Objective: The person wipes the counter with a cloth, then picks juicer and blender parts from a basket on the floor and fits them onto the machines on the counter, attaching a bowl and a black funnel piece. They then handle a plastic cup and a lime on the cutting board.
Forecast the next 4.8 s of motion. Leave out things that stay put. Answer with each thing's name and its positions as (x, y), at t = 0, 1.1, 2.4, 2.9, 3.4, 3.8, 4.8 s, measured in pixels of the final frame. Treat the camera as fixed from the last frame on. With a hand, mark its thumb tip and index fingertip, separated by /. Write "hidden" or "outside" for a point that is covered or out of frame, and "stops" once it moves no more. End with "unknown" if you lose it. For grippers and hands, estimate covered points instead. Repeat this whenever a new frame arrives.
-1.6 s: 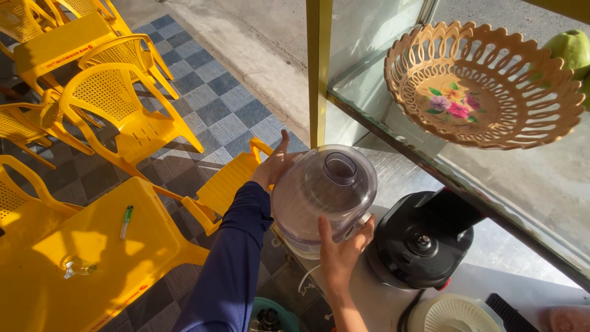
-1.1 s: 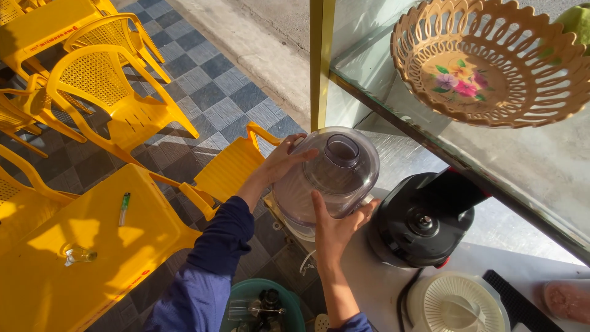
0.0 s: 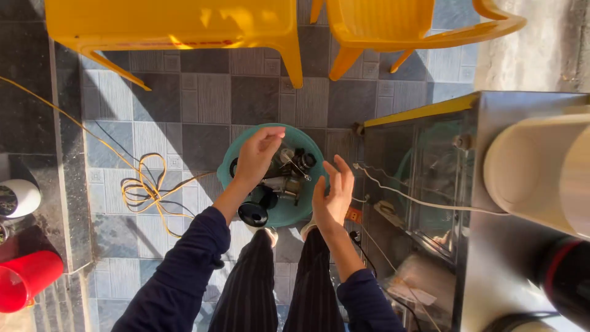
clear juicer bowl with spout: (289, 188) (289, 188) (270, 178) (283, 165) (485, 247) outside outside
black funnel hopper: (257, 207) (259, 180) (232, 173) (249, 223) (249, 223) hidden hidden
left hand: (278, 138)/(284, 130) (262, 185)/(259, 170) (239, 160)/(231, 154) (253, 178)/(259, 143) (435, 191)/(469, 153) (527, 268)/(549, 260) outside
right hand: (324, 179)/(325, 167) (273, 191)/(270, 184) (299, 190)/(297, 186) (318, 216)/(316, 200) (556, 279)/(571, 250) outside outside

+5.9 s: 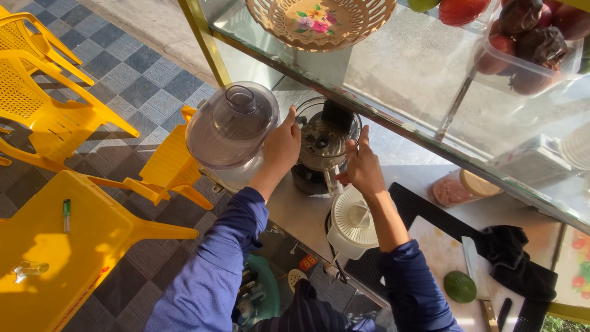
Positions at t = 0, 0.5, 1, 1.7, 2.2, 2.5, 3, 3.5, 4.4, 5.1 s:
clear juicer bowl with spout: (324, 135) (325, 135) (324, 135) (324, 140) (323, 137) (316, 153) stops
black and steel strainer cone: (238, 290) (238, 290) (238, 290) (238, 290) (238, 290) (238, 290) (238, 290) (238, 290) (218, 292) (253, 282)
black ring wiper frame: outside outside outside outside outside outside outside outside (141, 331) (212, 307)
left hand: (295, 127)/(292, 109) (295, 126)/(293, 103) (294, 123)/(293, 99) (294, 131)/(298, 103) (292, 124)/(292, 103) (230, 169)/(234, 154) (94, 315)/(104, 300) outside outside (233, 313)/(232, 313)
right hand: (347, 141)/(368, 127) (346, 144)/(367, 127) (344, 146)/(364, 129) (352, 140)/(363, 126) (350, 138)/(357, 124) (291, 162)/(298, 145) (150, 282)/(141, 275) (226, 313)/(223, 311) (220, 286)/(219, 281) (256, 277)/(257, 276)

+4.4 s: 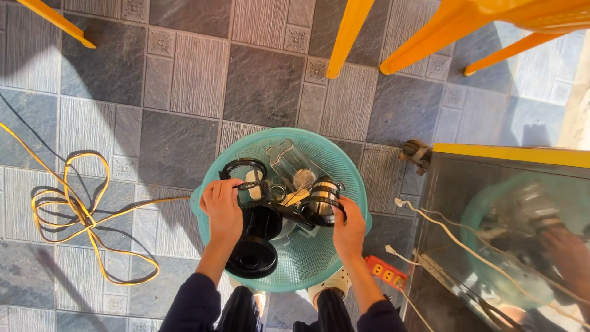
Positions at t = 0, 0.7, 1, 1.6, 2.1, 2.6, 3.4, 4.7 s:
black and steel strainer cone: (323, 203) (343, 227) (334, 208) outside hidden hidden hidden hidden
black ring wiper frame: (244, 177) (307, 219) (299, 198) outside hidden hidden hidden hidden
left hand: (235, 190)/(239, 183) (296, 220)/(289, 210) (301, 206)/(278, 192) (278, 244)/(299, 247) outside unknown
right hand: (336, 206)/(340, 199) (356, 230)/(352, 223) (345, 215)/(339, 211) (383, 280)/(378, 268) unknown

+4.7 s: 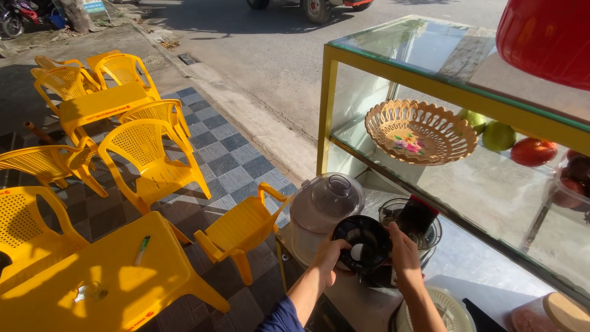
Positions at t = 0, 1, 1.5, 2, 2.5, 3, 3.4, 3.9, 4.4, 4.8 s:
black and steel strainer cone: (361, 244) (347, 222) (346, 217) (345, 225) (340, 226) (364, 224) (379, 229) (379, 213) (373, 215) (371, 222)
black juicer base with red-topped column: (396, 263) (396, 263) (376, 252) (377, 263) (375, 260) (370, 263) stops
left hand: (349, 245)/(348, 232) (333, 226)/(337, 231) (333, 226)/(341, 226) (333, 231)/(344, 230) (327, 234)/(336, 230) (351, 227)/(353, 219) (362, 228)/(367, 208) (368, 206)/(367, 194) (360, 208)/(359, 191) (358, 212)/(361, 196)
right hand: (394, 225)/(382, 230) (413, 218)/(425, 213) (424, 209)/(408, 209) (402, 214)/(392, 227) (400, 220)/(391, 235) (417, 235)/(416, 228) (411, 223)/(404, 216) (399, 210)/(402, 195) (392, 211)/(393, 200) (389, 217)/(392, 207)

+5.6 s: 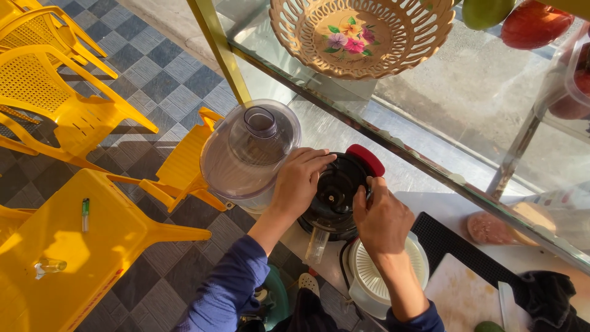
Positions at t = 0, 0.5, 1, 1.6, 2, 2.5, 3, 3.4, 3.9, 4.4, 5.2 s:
black and steel strainer cone: (337, 187) (346, 182) (348, 182) (359, 185) (382, 178) (348, 186) hidden hidden hidden hidden hidden
black juicer auger: hidden hidden hidden hidden hidden hidden hidden hidden hidden (226, 324) outside
left hand: (322, 170)/(332, 157) (330, 178)/(329, 149) (336, 183)/(337, 150) (343, 192)/(346, 159) (360, 191)/(358, 163) (301, 205)/(298, 175) outside outside outside (233, 325)/(221, 324) outside
right hand: (361, 187)/(370, 181) (358, 196)/(367, 184) (362, 187)/(372, 184) (369, 175)/(375, 181) (388, 170)/(392, 168) (332, 193)/(337, 176) (187, 308)/(179, 305) (228, 327)/(224, 326) (234, 322)/(231, 318) (242, 311)/(238, 308) (198, 320)/(201, 321)

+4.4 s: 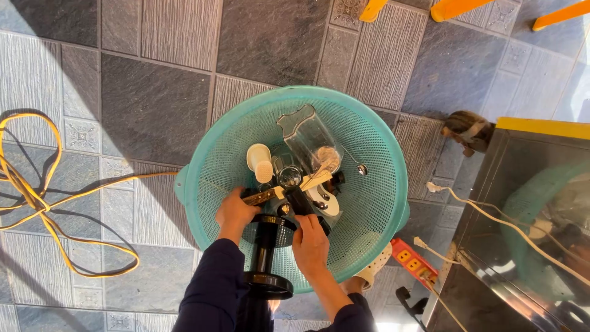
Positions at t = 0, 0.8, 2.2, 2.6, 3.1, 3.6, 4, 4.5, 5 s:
black juicer auger: (249, 196) outside hidden hidden hidden hidden hidden hidden hidden
small black knob: (337, 179) (337, 179) (337, 179) (337, 179) (337, 179) (337, 179) (337, 179) (337, 179) (318, 206)
left hand: (259, 211)/(241, 187) outside unknown
right hand: (302, 227)/(298, 216) outside/(315, 306) unknown

